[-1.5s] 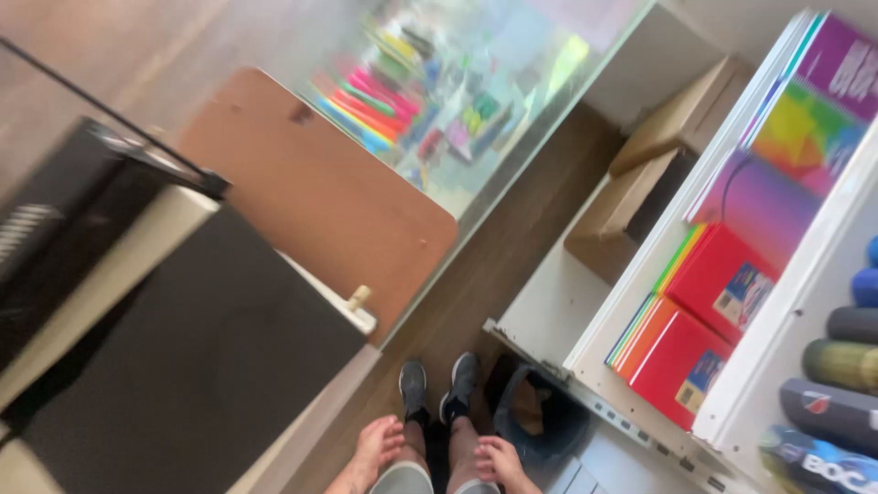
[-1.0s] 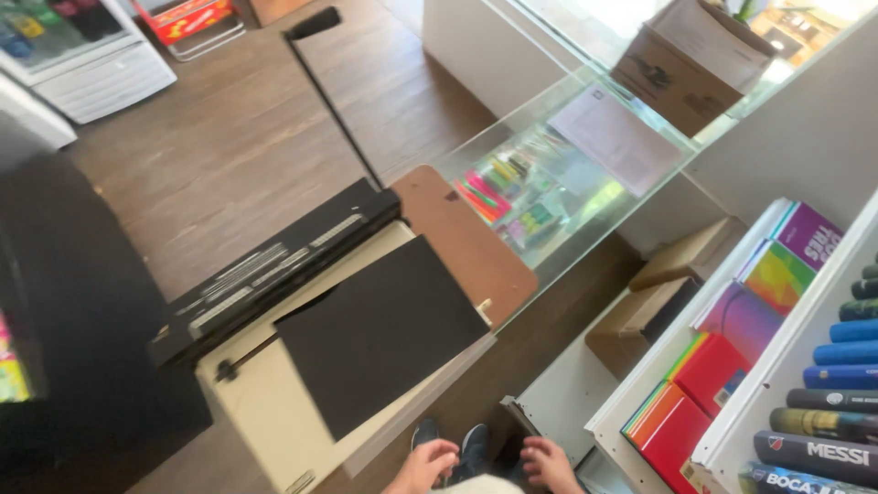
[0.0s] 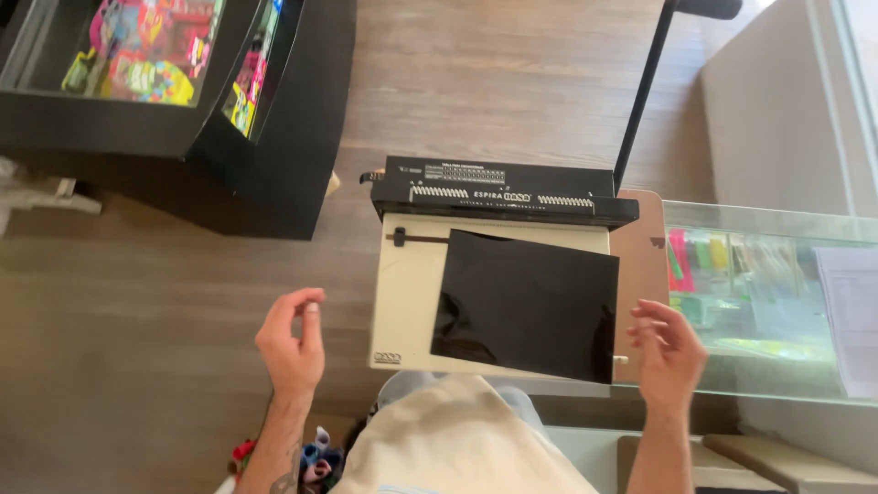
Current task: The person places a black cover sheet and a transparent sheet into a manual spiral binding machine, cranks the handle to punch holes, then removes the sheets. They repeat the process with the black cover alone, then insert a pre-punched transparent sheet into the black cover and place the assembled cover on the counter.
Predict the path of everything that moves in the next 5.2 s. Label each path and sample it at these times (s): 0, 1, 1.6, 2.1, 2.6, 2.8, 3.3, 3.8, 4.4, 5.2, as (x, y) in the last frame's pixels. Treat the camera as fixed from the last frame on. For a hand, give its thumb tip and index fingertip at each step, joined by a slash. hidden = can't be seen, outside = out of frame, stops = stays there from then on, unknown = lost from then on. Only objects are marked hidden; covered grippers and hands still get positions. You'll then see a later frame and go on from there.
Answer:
black cover sheet: (527, 305) (530, 342) (523, 282) (584, 318) (642, 290) (700, 282) (755, 296) (781, 287) stops
transparent cover sheet: hidden (420, 385) (513, 288) (574, 314) (558, 259) (580, 259) (716, 269) (767, 279) (788, 284) (785, 293)
left hand: (306, 304)/(322, 296) (499, 375)/(511, 364) (473, 339)/(473, 324) (522, 332)/(507, 314) (519, 296)/(512, 283) (546, 293)/(537, 283) (679, 281)/(683, 282) (751, 315)/(736, 281) (738, 294)/(725, 277) (741, 306)/(732, 292)
right hand: (643, 319)/(641, 304) (642, 305)/(635, 302) (660, 355)/(642, 291) (617, 346)/(620, 342) (676, 320)/(677, 310) (738, 306)/(736, 291) (799, 306)/(817, 289) (809, 316)/(787, 296) (819, 323)/(804, 307) (825, 330)/(812, 315)

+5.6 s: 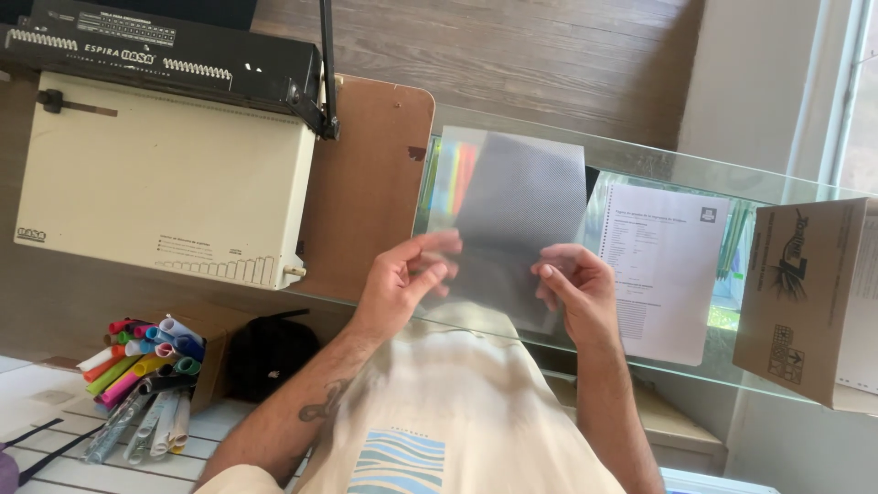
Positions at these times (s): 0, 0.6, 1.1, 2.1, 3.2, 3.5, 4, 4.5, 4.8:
transparent cover sheet: (499, 231) (526, 224) (541, 229) (511, 236) (464, 213) (385, 212) (221, 200) (167, 175) (167, 171)
left hand: (444, 266)/(454, 238) (547, 342)/(549, 280) (527, 329)/(550, 262) (515, 317)/(539, 252) (375, 234)/(388, 240) (300, 224)/(314, 223) (206, 159)/(204, 149) (193, 238)/(177, 178) (192, 227)/(170, 160)
right hand: (542, 267)/(546, 250) (570, 265)/(566, 212) (600, 267)/(580, 221) (576, 262)/(550, 217) (574, 253)/(547, 234) (522, 233)/(500, 212) (315, 275)/(320, 227) (223, 236)/(229, 204) (208, 233)/(215, 187)

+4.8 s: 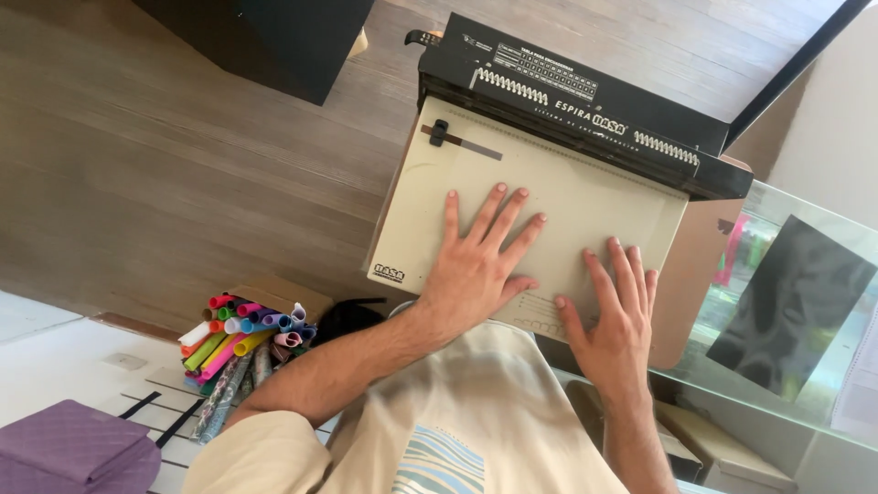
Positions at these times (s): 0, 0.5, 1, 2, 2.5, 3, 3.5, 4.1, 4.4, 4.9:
black binding machine lever: (796, 66) (796, 66) (796, 66) (796, 66) (796, 66) (796, 66) (811, 30) (824, 33) (865, 66) (830, 203)
left hand: (533, 284)/(543, 219) (528, 266)/(537, 199) (528, 259)/(535, 191) (539, 258)/(547, 196) (545, 257)/(548, 196) (538, 257)/(549, 196) (541, 254)/(546, 196) (543, 271)/(554, 199) (545, 281)/(557, 211) (528, 277)/(544, 223)
right hand: (561, 296)/(587, 254) (554, 281)/(579, 237) (553, 274)/(577, 226) (538, 265)/(568, 217) (543, 264)/(571, 220) (852, 104)/(816, 103) outside outside outside outside

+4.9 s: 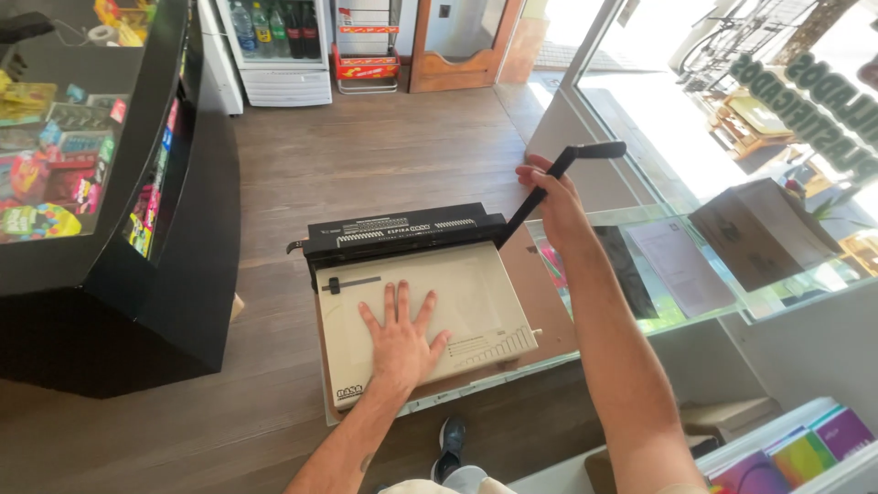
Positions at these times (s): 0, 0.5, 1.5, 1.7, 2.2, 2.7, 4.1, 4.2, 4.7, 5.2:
black binding machine lever: (535, 196) (548, 229) (551, 258) (550, 259) (544, 276) (538, 312) (543, 334) (541, 330) (557, 248) (534, 168)
left hand: (447, 335)/(433, 297) (443, 335)/(431, 296) (467, 356)/(431, 295) (462, 380)/(438, 298) (438, 390)/(443, 305) (447, 392)/(443, 301) (445, 385)/(445, 306) (446, 385)/(444, 306) (451, 383)/(449, 307) (458, 385)/(449, 302)
right hand: (533, 172)/(532, 154) (564, 203)/(553, 223) (563, 244)/(559, 269) (564, 248)/(564, 272) (569, 275)/(569, 307) (557, 334)/(537, 357) (560, 377)/(553, 337) (580, 389)/(570, 339) (604, 221)/(573, 251) (534, 129)/(537, 145)

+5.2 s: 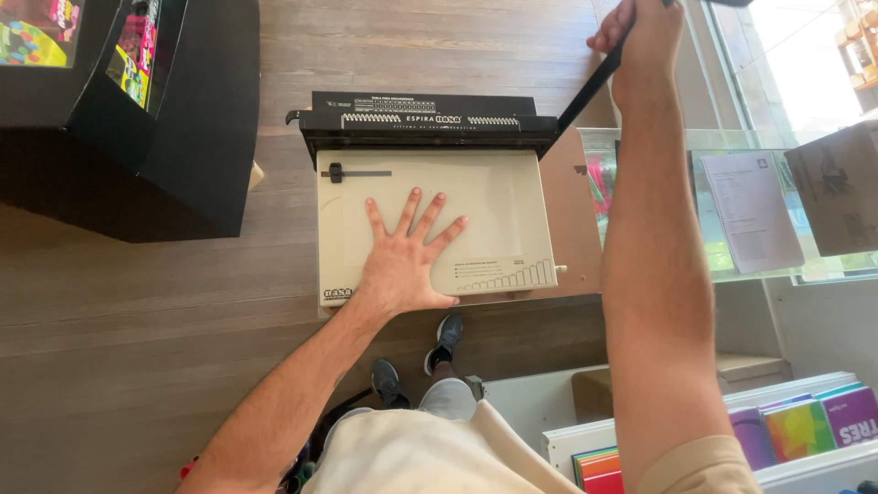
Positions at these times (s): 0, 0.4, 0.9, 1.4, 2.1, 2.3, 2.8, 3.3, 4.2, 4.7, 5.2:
transparent cover sheet: (425, 215) (425, 215) (425, 215) (425, 215) (425, 215) (425, 215) (425, 215) (425, 215) (425, 215) (421, 220) (429, 244)
black binding machine lever: (610, 62) (602, 186) (562, 254) (580, 76) (541, 12) (548, 13) (601, 191) (584, 242) (543, 17) (543, 73) (543, 73)
left hand: (459, 307)/(466, 219) (450, 304)/(465, 222) (444, 305)/(459, 220) (460, 309)/(465, 221) (460, 311)/(468, 223) (461, 313)/(468, 224) (443, 306)/(462, 223) (439, 310)/(458, 222) (458, 321)/(467, 229) (459, 318)/(460, 233) (438, 308)/(468, 262)
right hand: outside/(625, 25) (658, 181)/(621, 225) (579, 319)/(582, 265) (659, 20)/(623, 24) outside outside (606, 233)/(576, 225) (570, 303)/(573, 260) (548, 5)/(531, 11) (566, 112)/(594, 76) (513, 306)/(524, 276)

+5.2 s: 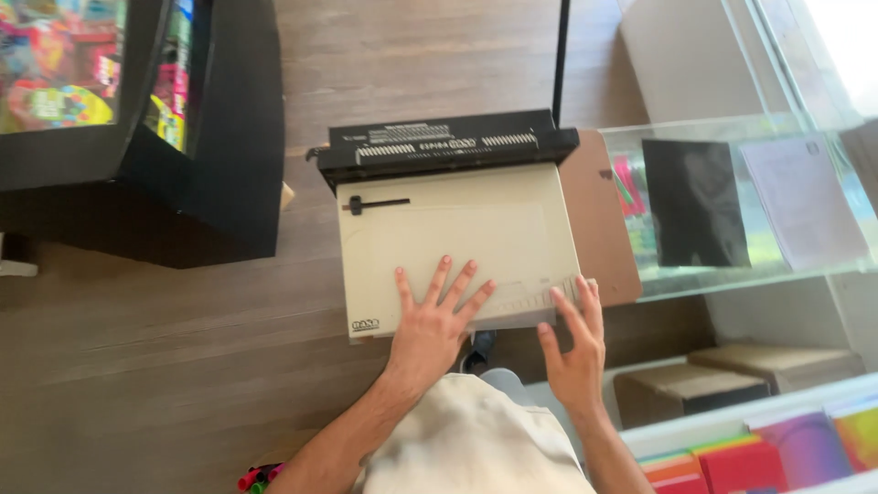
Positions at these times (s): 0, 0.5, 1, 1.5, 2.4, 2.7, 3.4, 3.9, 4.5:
black cover sheet: (694, 203) (694, 203) (694, 203) (694, 203) (694, 203) (694, 203) (694, 203) (694, 203) (709, 187)
transparent cover sheet: (453, 268) (471, 320) (547, 293) (642, 228) (543, 317) (554, 314) (625, 281) (700, 235) (737, 192)
left hand: (468, 328)/(494, 281) (504, 389)/(505, 327) (464, 289)/(471, 277) (518, 299)/(518, 282) (455, 391)/(463, 381) (441, 371)/(446, 371) (456, 387)/(465, 386) (595, 338)/(607, 326) (670, 314)/(704, 261)
right hand: (544, 323)/(554, 291) (517, 353)/(515, 328) (602, 294)/(608, 270) (715, 190)/(727, 178) (587, 287)/(590, 275) (605, 294)/(611, 285) (660, 295)/(671, 275) (729, 228)/(732, 217) (758, 180)/(758, 162)

